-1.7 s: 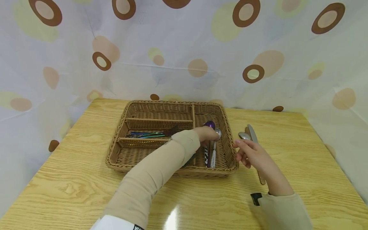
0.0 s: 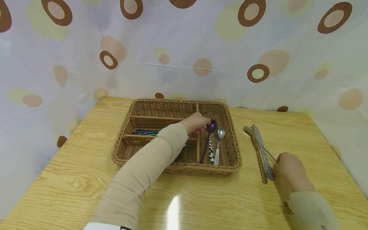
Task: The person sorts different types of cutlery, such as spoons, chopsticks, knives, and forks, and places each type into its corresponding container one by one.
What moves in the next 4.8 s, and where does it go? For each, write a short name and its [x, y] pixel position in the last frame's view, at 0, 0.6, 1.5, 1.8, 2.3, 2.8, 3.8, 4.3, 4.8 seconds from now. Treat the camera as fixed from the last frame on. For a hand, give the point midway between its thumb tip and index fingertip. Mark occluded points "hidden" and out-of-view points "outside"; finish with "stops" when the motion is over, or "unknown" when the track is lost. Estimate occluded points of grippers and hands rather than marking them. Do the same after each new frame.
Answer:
long silver spoon: [263, 146] [259, 140] [233, 131] [221, 134] [216, 132] [210, 139] [210, 146] stops
left hand: [212, 123] [212, 121] [219, 122] [224, 125] [219, 125] [213, 131] [217, 139] [207, 119] [208, 121]
right hand: [279, 165] [263, 155] [237, 145] [227, 147] [230, 144] [236, 141] [250, 139] [265, 158] [261, 164]

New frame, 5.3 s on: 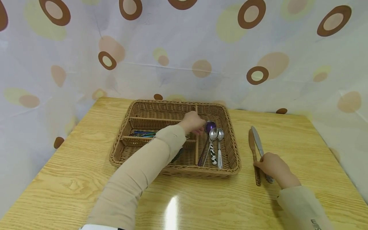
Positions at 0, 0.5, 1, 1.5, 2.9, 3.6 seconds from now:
copper table knife: [255, 157] [255, 158] [251, 154] [249, 156] [252, 141] hidden
right hand: [259, 166] [257, 155] [253, 145] [252, 147] [251, 136] unknown

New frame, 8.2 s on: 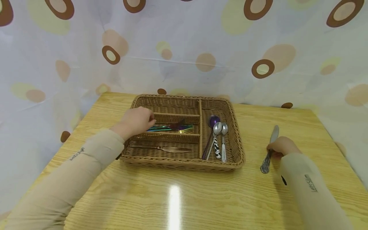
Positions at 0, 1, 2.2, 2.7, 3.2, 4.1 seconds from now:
ornate silver table knife: [271, 149] [270, 148] [241, 130] [218, 124] [213, 117] hidden
left hand: [159, 123] [166, 125] [184, 127] [191, 126] [205, 137] unknown
right hand: [270, 149] [269, 147] [239, 128] [219, 123] [213, 118] unknown

